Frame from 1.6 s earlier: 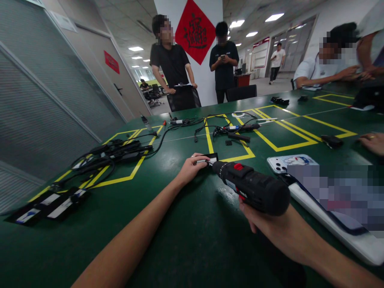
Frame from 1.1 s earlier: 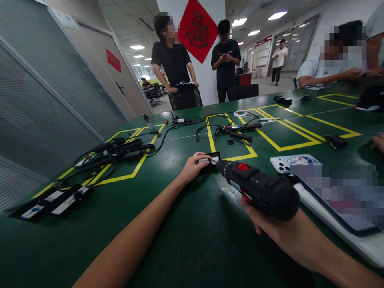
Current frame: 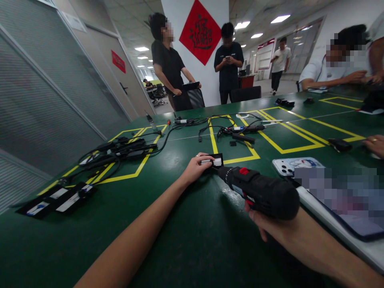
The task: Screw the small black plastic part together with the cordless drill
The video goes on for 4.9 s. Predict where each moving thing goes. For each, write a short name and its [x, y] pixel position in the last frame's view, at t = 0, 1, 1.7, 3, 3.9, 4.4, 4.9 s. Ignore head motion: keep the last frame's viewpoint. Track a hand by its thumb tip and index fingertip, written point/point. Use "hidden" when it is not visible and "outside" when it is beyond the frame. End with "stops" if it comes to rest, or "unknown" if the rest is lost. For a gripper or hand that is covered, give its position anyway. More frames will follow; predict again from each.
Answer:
right hand: [250, 212]/[252, 218] [253, 213]/[254, 219] [253, 213]/[254, 216] [252, 213]/[251, 215] [252, 214]/[248, 210] [251, 213]/[247, 205] [251, 213]/[248, 212]

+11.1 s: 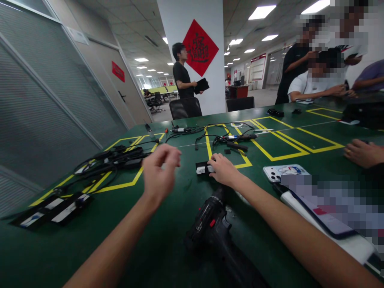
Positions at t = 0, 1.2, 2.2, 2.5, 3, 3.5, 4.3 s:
left hand: [183, 159]/[181, 150] [206, 174]/[206, 167] [205, 173]/[205, 167] [206, 174]/[206, 165] stops

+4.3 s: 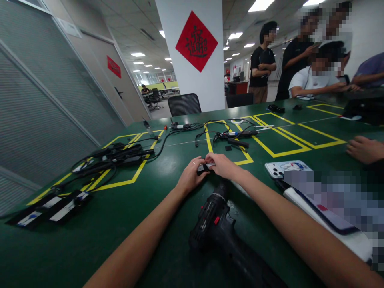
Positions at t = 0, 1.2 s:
left hand: [209, 172]/[209, 163] [200, 165]/[200, 159]

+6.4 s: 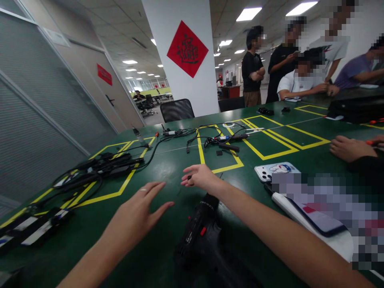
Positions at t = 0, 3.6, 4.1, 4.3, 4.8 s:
small black plastic part with white label: hidden outside outside [30, 269] [106, 215]
right hand: [189, 183]/[183, 173] outside/[20, 270] outside/[22, 270] unknown

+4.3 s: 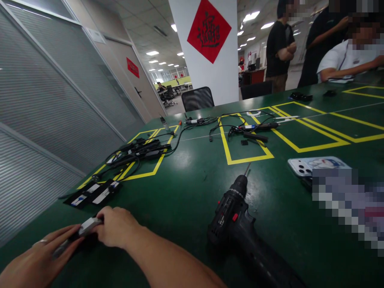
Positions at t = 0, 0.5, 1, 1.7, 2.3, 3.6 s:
small black plastic part with white label: [101, 219] [147, 188] [221, 157] [221, 158] [221, 158] [222, 162]

